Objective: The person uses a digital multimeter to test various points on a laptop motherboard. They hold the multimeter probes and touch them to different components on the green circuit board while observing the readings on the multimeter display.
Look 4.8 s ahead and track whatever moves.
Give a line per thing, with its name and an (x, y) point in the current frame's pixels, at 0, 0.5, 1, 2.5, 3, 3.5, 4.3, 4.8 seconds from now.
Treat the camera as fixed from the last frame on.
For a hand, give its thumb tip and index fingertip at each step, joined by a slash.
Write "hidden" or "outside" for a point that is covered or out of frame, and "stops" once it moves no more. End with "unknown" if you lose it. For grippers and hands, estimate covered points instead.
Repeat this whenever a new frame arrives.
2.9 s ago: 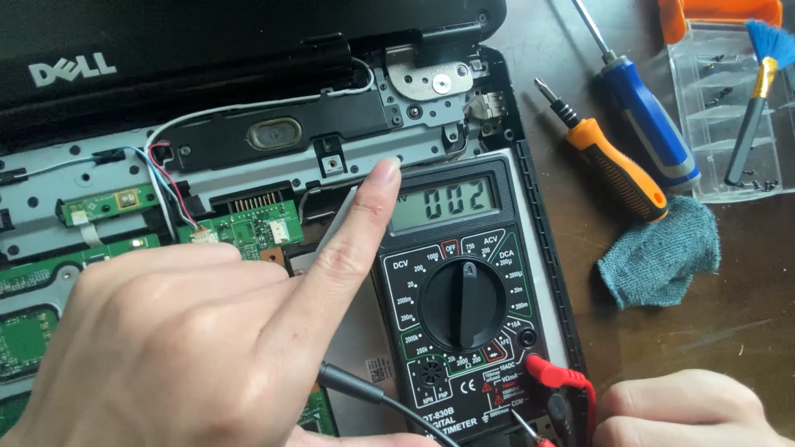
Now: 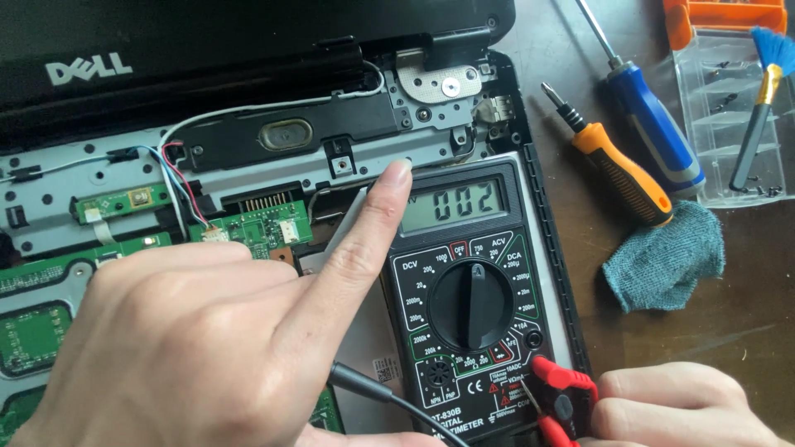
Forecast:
red multimeter probe: hidden (572, 437) (626, 430) (616, 360) (580, 361) (570, 375) (642, 340) (606, 333)
black multimeter probe: (345, 377) (339, 385) (337, 387) (351, 386) (358, 380) (364, 382) (361, 384) (355, 381)
multimeter rotary dial: (472, 305) (472, 305) (472, 305) (452, 314) stops
left hand: (437, 446)/(382, 186) outside/(381, 176) outside/(381, 174) outside/(368, 171) outside/(369, 165) outside/(367, 165) outside/(361, 157) outside/(361, 162)

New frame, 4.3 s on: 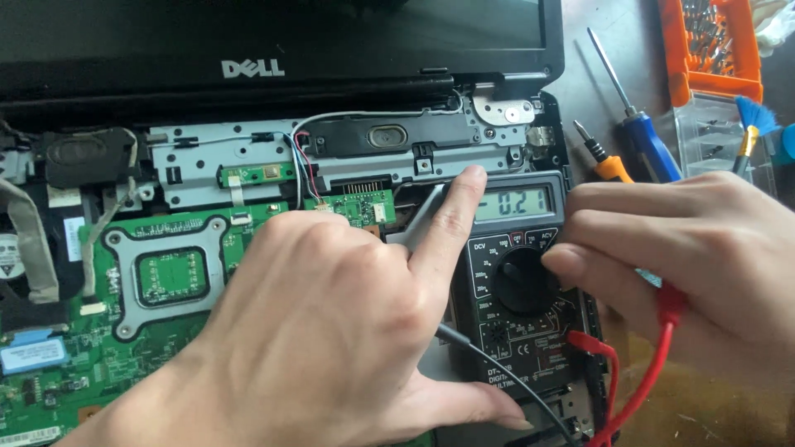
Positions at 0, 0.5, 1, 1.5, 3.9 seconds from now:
red multimeter probe: (671, 302) (643, 299) (727, 300) (696, 311) hidden
black multimeter probe: (447, 334) (444, 331) (441, 329) (440, 330) (542, 446)
left hand: (517, 432)/(467, 158) (516, 439)/(470, 161) (514, 440)/(470, 162) (516, 438)/(469, 165) outside/(585, 263)
right hand: (553, 253)/(617, 280) (536, 264)/(552, 267) (562, 269)/(580, 277) (575, 265)/(601, 280) (761, 372)/(720, 333)

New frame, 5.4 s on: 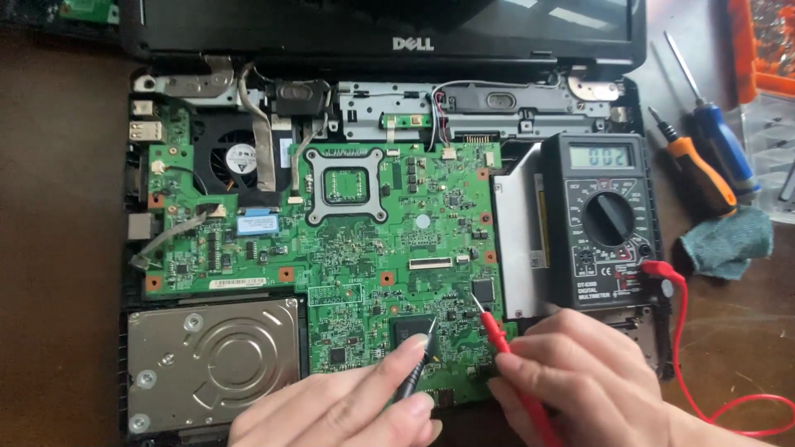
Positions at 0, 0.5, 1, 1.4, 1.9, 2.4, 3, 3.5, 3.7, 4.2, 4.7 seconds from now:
red multimeter probe: (514, 370) (512, 360) (520, 367) (525, 373) (531, 371) (531, 376) (527, 370) (511, 355) (510, 353) (513, 356) (527, 366)
black multimeter probe: (409, 382) (399, 381) (400, 385) (400, 382) (409, 364) (457, 391) (409, 379) (415, 367) (414, 365) (426, 354) (423, 350)
left hand: (427, 397)/(423, 390) (408, 361)/(414, 350) (411, 364)/(423, 355) (416, 370)/(437, 352) (415, 380)/(438, 343) (512, 241)/(557, 180) (423, 356)/(437, 336) (427, 347)/(420, 345) (424, 344)/(417, 346) (423, 359)/(433, 336) (414, 375)/(422, 344)
right hand: (488, 378)/(506, 356) (482, 363)/(494, 341) (490, 362)/(504, 345) (506, 371)/(517, 348) (501, 369)/(513, 347) (503, 364)/(516, 344) (499, 367)/(511, 346) (498, 374)/(505, 347) (498, 369)/(506, 346) (501, 368)/(508, 347) (507, 368)/(520, 363)

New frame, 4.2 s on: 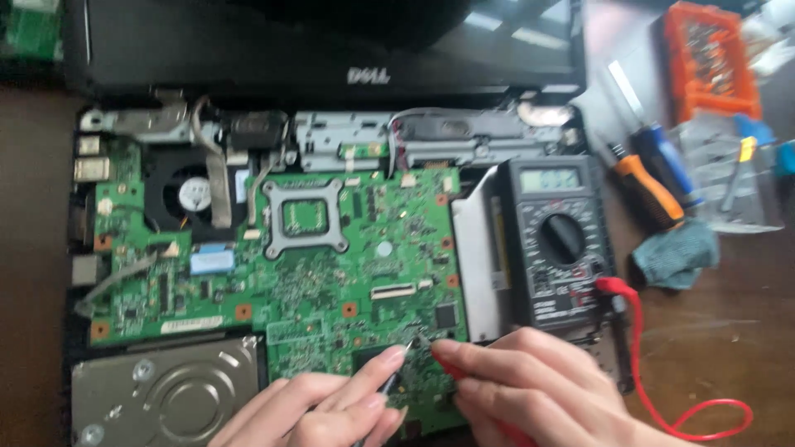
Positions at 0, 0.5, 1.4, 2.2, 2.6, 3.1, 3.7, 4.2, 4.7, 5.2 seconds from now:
red multimeter probe: (470, 390) (482, 401) (480, 400) (476, 391) stops
black multimeter probe: (383, 395) (384, 387) (367, 422) (369, 413) (368, 412) (380, 393) (383, 390) (383, 389) (380, 391) (385, 396)
left hand: (382, 398)/(387, 377) (377, 412)/(381, 383) (383, 384)/(384, 379) (366, 393)/(390, 384) (364, 387)/(381, 393) (378, 393)/(386, 381) (388, 397)/(382, 382) (383, 389)/(378, 376) (380, 384)/(366, 381) (381, 401)/(368, 375)
right hand: (459, 403)/(464, 381) (462, 404)/(475, 397) (461, 404)/(472, 389) (458, 398)/(466, 382) (461, 395)/(468, 382) stops

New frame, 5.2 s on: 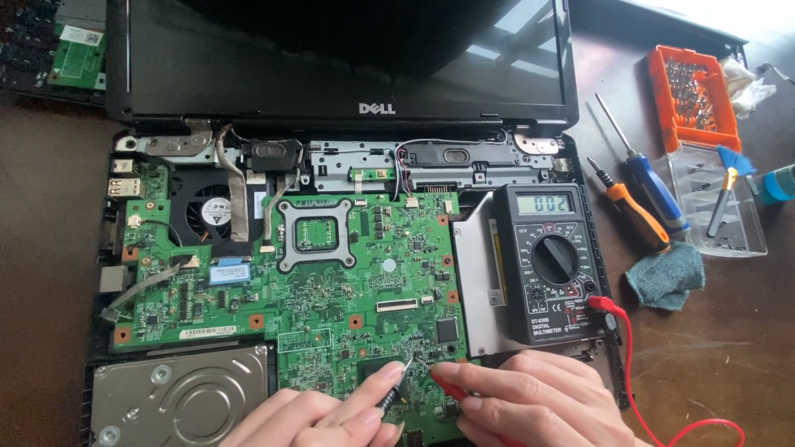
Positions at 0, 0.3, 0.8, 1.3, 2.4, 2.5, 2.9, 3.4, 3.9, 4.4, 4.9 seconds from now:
red multimeter probe: (470, 404) (465, 399) (460, 398) (455, 396) (457, 396) (459, 396) (459, 397) (468, 395) (465, 391) stops
black multimeter probe: (385, 404) (373, 406) (369, 405) (369, 404) (380, 394) (381, 393) (378, 394) (369, 402) stops
left hand: (381, 410)/(370, 382) (377, 400)/(366, 395) (376, 390)/(364, 392) (373, 387)/(359, 396) (380, 410)/(367, 383) (380, 409)/(364, 389) (372, 401)/(359, 379) (372, 393)/(360, 381) (373, 388)/(360, 383) stops
right hand: (459, 417)/(467, 394) (465, 421)/(467, 396) (455, 407)/(456, 386) (451, 409)/(450, 388) (450, 400)/(461, 390) (452, 402)/(460, 393) (457, 400)/(460, 389) (463, 395)/(465, 382) (466, 390)/(466, 379) (464, 387)/(463, 377) (459, 391)/(457, 375)

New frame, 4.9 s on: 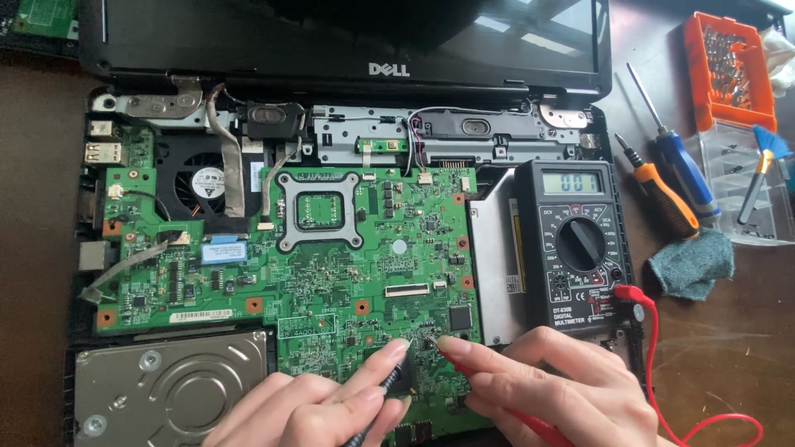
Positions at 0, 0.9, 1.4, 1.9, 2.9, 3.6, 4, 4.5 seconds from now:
red multimeter probe: (482, 385) (483, 386) (480, 386) (482, 386) (483, 387) (479, 391) (493, 401) (486, 405)
right hand: (476, 386)/(476, 370) (483, 382)/(474, 366) (478, 385)/(477, 369) (474, 384)/(473, 364) (471, 392)/(470, 373) (471, 395)/(478, 380) (484, 414)/(497, 394) (476, 424)/(491, 402)

